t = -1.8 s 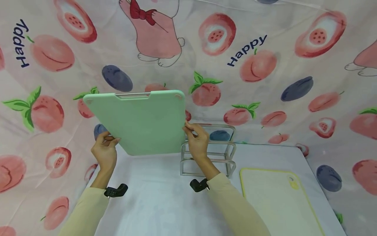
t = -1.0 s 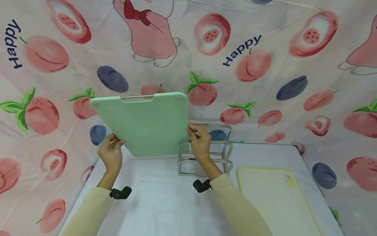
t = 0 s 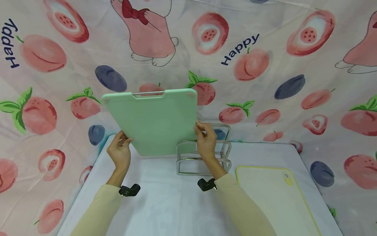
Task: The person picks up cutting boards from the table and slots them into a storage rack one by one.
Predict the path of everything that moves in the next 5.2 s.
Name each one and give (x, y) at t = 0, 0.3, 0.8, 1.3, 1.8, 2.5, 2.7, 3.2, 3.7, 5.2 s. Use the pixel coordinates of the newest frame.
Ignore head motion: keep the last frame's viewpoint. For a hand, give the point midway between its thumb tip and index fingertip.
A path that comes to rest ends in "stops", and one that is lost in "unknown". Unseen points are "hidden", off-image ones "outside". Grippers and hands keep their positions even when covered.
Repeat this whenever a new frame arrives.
green cutting board: (157, 125) (158, 124) (161, 124) (165, 123) (170, 123) (173, 122) (175, 121) (180, 121) (185, 120) (202, 121)
left hand: (130, 133) (133, 134) (136, 134) (139, 132) (144, 132) (147, 131) (148, 130) (153, 130) (158, 130) (171, 130)
right hand: (196, 126) (198, 126) (201, 125) (204, 125) (208, 125) (212, 124) (213, 125) (218, 124) (224, 124) (239, 126)

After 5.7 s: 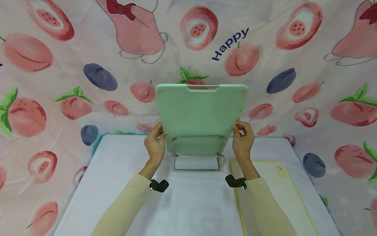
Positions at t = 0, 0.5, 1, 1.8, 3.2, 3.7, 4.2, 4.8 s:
right hand: (235, 123) (237, 123) (237, 123) (236, 121) (234, 115) (234, 115) (234, 114) (235, 126)

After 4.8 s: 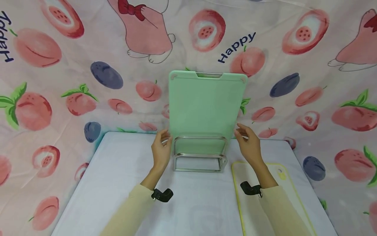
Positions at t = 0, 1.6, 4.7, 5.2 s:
white cutting board with yellow rim: (265, 197) (265, 197) (255, 191) (259, 193)
left hand: (171, 134) (228, 202) (240, 212) (242, 210)
right hand: (238, 128) (280, 194) unknown

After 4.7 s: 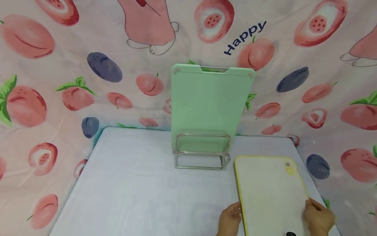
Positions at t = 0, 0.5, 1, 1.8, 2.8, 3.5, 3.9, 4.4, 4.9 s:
white cutting board with yellow rim: (273, 198) (273, 197) (275, 194) (277, 188) (278, 180) (280, 176) (282, 172) (285, 167) (288, 165)
left hand: (243, 210) (245, 208) (244, 200) (243, 190) (243, 181) (245, 175) (245, 172) (246, 168) (246, 166)

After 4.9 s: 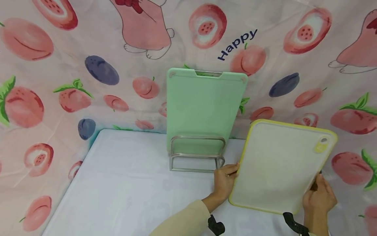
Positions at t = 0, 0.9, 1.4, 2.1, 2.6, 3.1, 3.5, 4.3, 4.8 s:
white cutting board with yellow rim: (280, 167) (283, 162) (286, 160) (286, 158) (287, 156) (287, 156) (287, 156) (285, 151) (283, 147)
left hand: (240, 168) (240, 163) (239, 160) (239, 157) (240, 154) (243, 148) (244, 147) (242, 142) (239, 137)
right hand: (319, 173) (321, 172) (321, 174) (320, 171) (319, 169) (313, 173) (314, 172) (311, 167) (310, 164)

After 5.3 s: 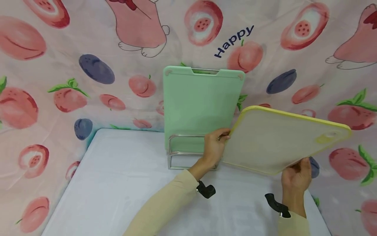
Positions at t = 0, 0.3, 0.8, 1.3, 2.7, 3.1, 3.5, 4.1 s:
white cutting board with yellow rim: (277, 140) (275, 138) (270, 136) (261, 134) (244, 130) (238, 130) (233, 129) (230, 128)
left hand: (232, 133) (227, 132) (221, 133) (215, 130) (202, 128) (197, 129) (192, 128) (189, 127)
right hand: (303, 156) (303, 154) (301, 149) (294, 145) (278, 141) (273, 140) (267, 140) (263, 140)

